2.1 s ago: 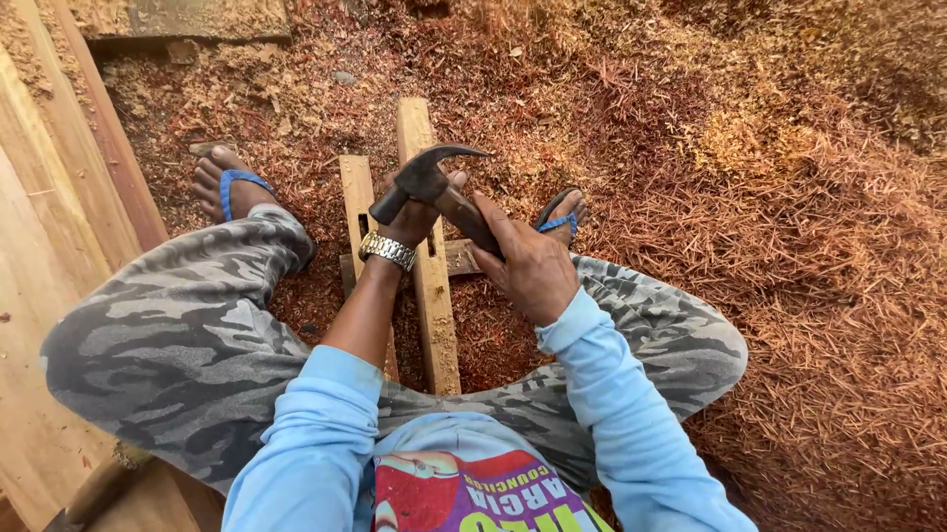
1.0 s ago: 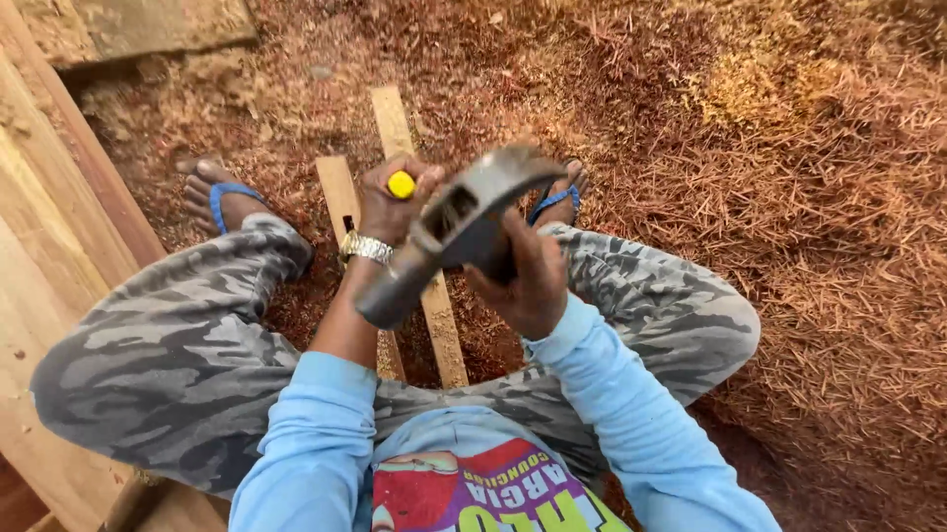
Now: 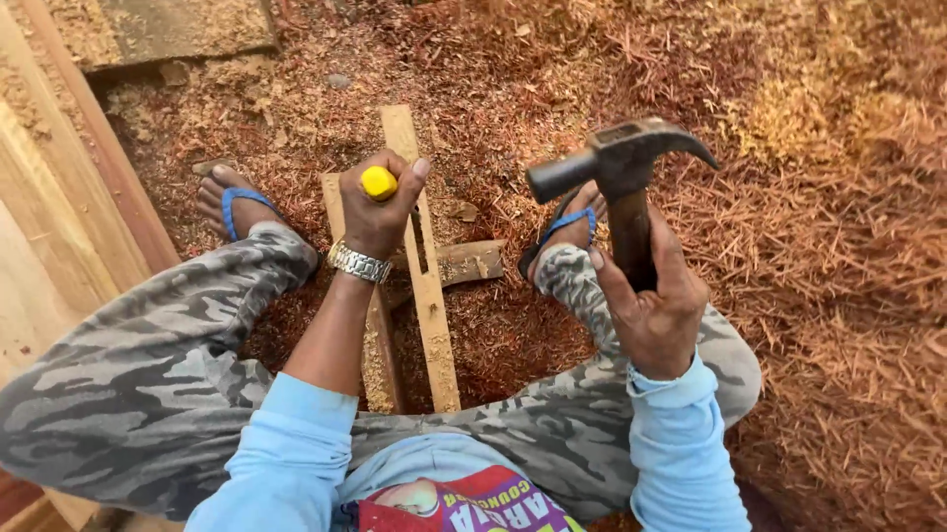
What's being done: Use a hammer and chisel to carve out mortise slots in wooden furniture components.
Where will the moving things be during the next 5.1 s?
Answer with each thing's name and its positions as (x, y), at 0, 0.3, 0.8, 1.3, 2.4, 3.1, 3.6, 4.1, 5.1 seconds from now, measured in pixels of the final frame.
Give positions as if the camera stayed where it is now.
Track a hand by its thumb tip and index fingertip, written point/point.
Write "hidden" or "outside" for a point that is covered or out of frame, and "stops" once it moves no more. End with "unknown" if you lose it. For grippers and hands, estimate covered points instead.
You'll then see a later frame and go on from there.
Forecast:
claw hammer: (626, 199) (623, 206) (626, 196) (614, 184) (520, 58) (502, 62) (489, 65) (574, 114) (587, 129)
yellow-handled chisel: (379, 185) (388, 195) (403, 112) (395, 121) (403, 125) (412, 121) (394, 177) (388, 174) (393, 166)
left hand: (422, 164)/(407, 191) (427, 171)/(410, 200) (434, 115)/(425, 132) (424, 115)/(417, 127) (436, 122)/(422, 135) (438, 121)/(429, 125) (437, 171)/(425, 193) (423, 158)/(412, 170) (397, 162)/(419, 173)
right hand: (595, 256)/(639, 203) (595, 256)/(630, 209) (598, 249)/(632, 205) (587, 245)/(622, 205) (538, 128)/(548, 56) unknown

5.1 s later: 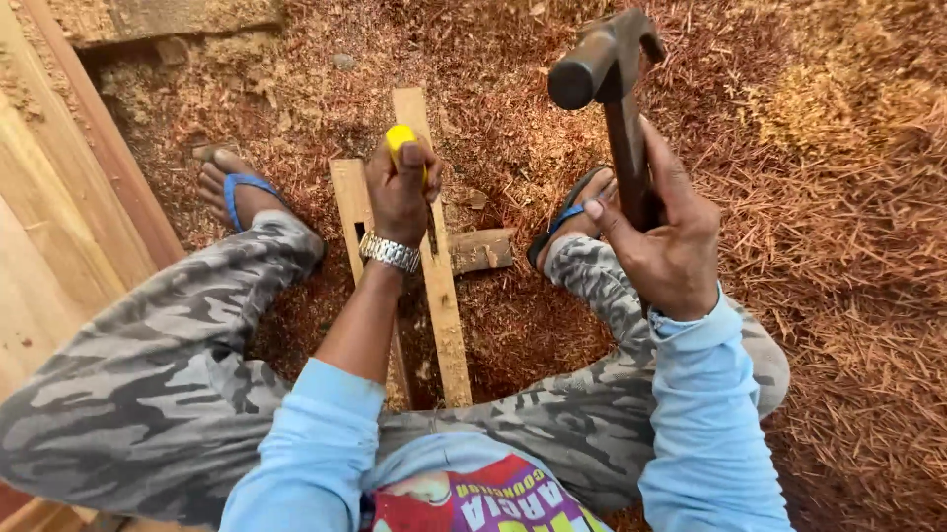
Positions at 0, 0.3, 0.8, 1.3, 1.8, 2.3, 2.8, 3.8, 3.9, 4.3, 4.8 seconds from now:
claw hammer: (621, 115) (625, 99) (616, 120) (613, 118) (603, 111) (575, 122) (641, 143) (549, 31) (561, 34) (650, 21) (535, 39)
yellow-handled chisel: (402, 146) (406, 154) (393, 144) (414, 144) (416, 114) (409, 135) (425, 132) (392, 145) (398, 143) (423, 138) (417, 141)
left hand: (408, 143)/(429, 154) (426, 155)/(432, 163) (416, 138)/(420, 139) (426, 134)/(428, 142) (427, 124)/(439, 126) (441, 124)/(434, 132) (454, 129)/(442, 134) (432, 125)/(426, 145) (436, 132)/(429, 150) (451, 133)/(442, 145) (447, 140)/(438, 150)
right hand: (588, 192)/(642, 110) (591, 192)/(646, 112) (586, 198)/(637, 120) (587, 201)/(634, 119) (578, 203)/(624, 123) (564, 206)/(600, 121) outside (557, 120)/(576, 11) (555, 120)/(584, 13) (595, 17)/outside (517, 88)/(509, 13)

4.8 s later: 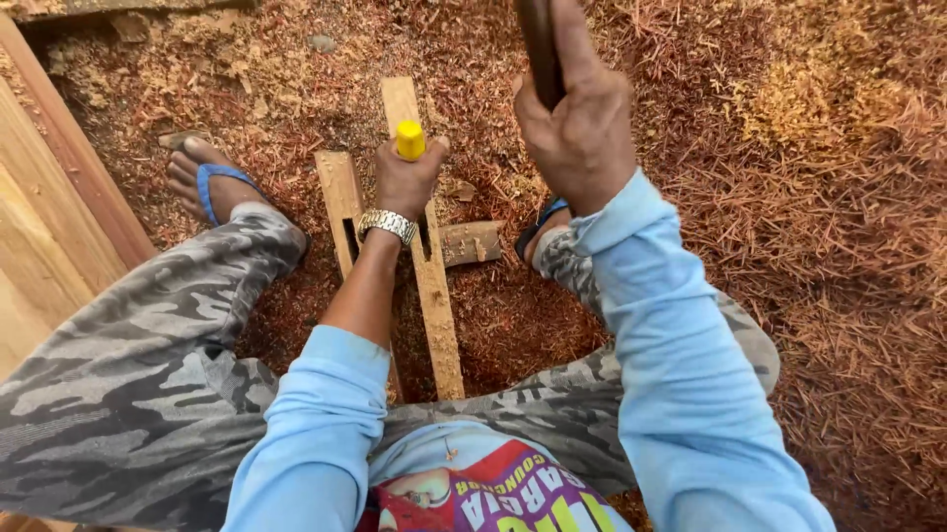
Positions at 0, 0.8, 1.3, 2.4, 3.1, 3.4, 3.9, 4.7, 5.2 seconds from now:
claw hammer: (539, 41) (640, 266) (629, 340) (492, 305) (480, 301) (497, 325) (476, 278) (553, 248) (600, 236)
yellow-handled chisel: (410, 140) (401, 228) (421, 241) hidden hidden (449, 264) (442, 272) (460, 307) (403, 232)
left hand: (441, 139)/(431, 150) (451, 210)/(436, 228) (465, 236)/(444, 250) (491, 263)/(482, 253) (483, 262)/(477, 263) (484, 258)/(470, 265) (476, 258)/(472, 249) (485, 266)/(486, 252) (439, 220)/(426, 206)
right hand: (519, 90)/(513, 15) (584, 284)/(609, 271) (569, 358)/(587, 353) (522, 357)/(538, 331) (522, 361)/(538, 334) (516, 359)/(534, 329) (516, 350)/(534, 308) (549, 296)/(562, 278) (567, 272)/(579, 269)

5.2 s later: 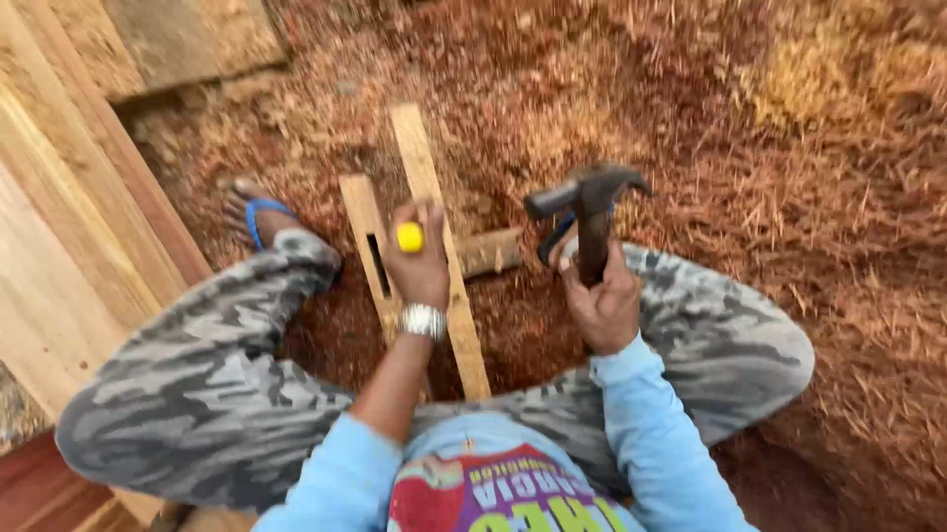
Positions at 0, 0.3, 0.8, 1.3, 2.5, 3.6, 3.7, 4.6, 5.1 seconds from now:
claw hammer: (593, 219) (591, 220) (581, 232) (578, 233) (601, 231) (565, 250) (563, 252) (423, 261) (437, 269)
yellow-handled chisel: (410, 236) (449, 309) (447, 319) (459, 322) (374, 239) (390, 248) (392, 249) hidden hidden
left hand: (442, 223)/(430, 211) (483, 289)/(475, 269) (482, 311)/(486, 274) (464, 338)/(487, 330) (415, 215)/(403, 229) (428, 225)/(412, 245) (428, 224)/(413, 245) (454, 255)/(447, 241) (465, 247)/(458, 235)
right hand: (564, 257)/(577, 254) (563, 258)/(581, 250) (558, 261)/(577, 255) (553, 265)/(569, 259) (559, 262)/(576, 249) (536, 272)/(551, 249) (533, 275)/(549, 252) (508, 286)/(492, 244) (514, 307)/(497, 263)

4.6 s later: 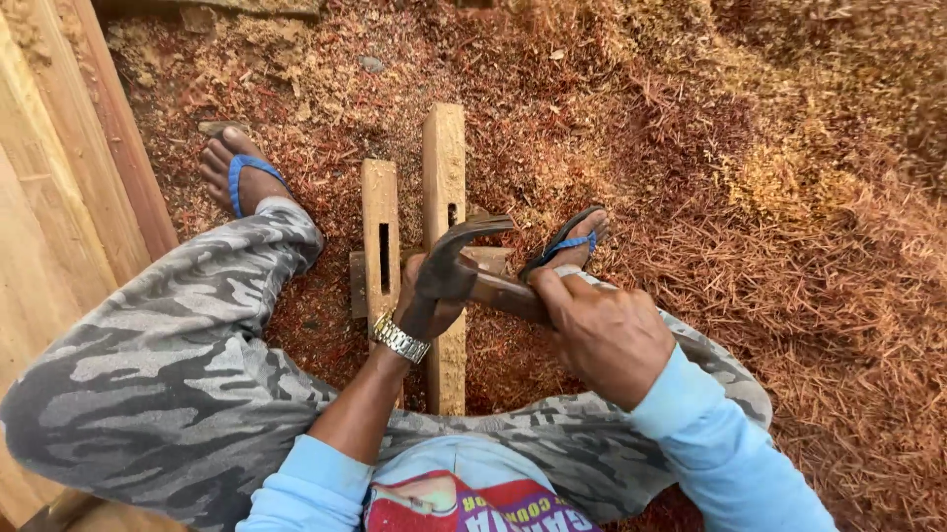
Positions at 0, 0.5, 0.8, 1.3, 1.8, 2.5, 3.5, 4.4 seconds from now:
claw hammer: (471, 281) (482, 291) (492, 310) (498, 322) (490, 296) (534, 265) (600, 265) (604, 249)
yellow-handled chisel: hidden hidden (445, 267) (453, 283) (446, 239) (435, 179) (290, 123) (87, 309)
left hand: (478, 274)/(475, 259) (489, 268)/(484, 255) (492, 278)/(489, 261) (492, 277)/(480, 276) (492, 274)/(485, 272) (477, 185)/(458, 196) (363, 163)/(338, 95) (115, 368)/(93, 324)
right hand: (552, 322)/(548, 279) (551, 342)/(548, 298) (539, 355)/(540, 312) (534, 366)/(553, 335) (536, 354)/(544, 320) (532, 317)/(542, 282) (558, 297)/(572, 287) (566, 287)/(578, 268)

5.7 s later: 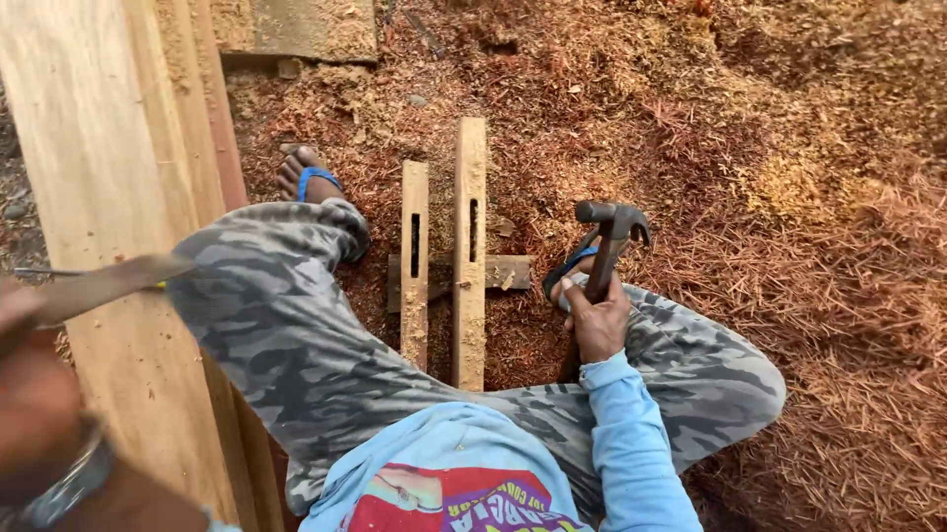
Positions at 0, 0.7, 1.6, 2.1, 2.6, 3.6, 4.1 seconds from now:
claw hammer: (607, 259) (613, 243) (580, 236) (590, 229) (614, 241) (610, 273) (598, 269)
wooden-handled chisel: hidden (423, 181) (428, 156) (449, 161) (472, 173) (444, 198) (461, 221)
right hand: (566, 280)/(578, 268) (572, 266)/(586, 257) (545, 256)/(559, 251) (553, 252)/(568, 240) (568, 266)/(583, 255) (572, 317)/(612, 278) (567, 316)/(607, 272)

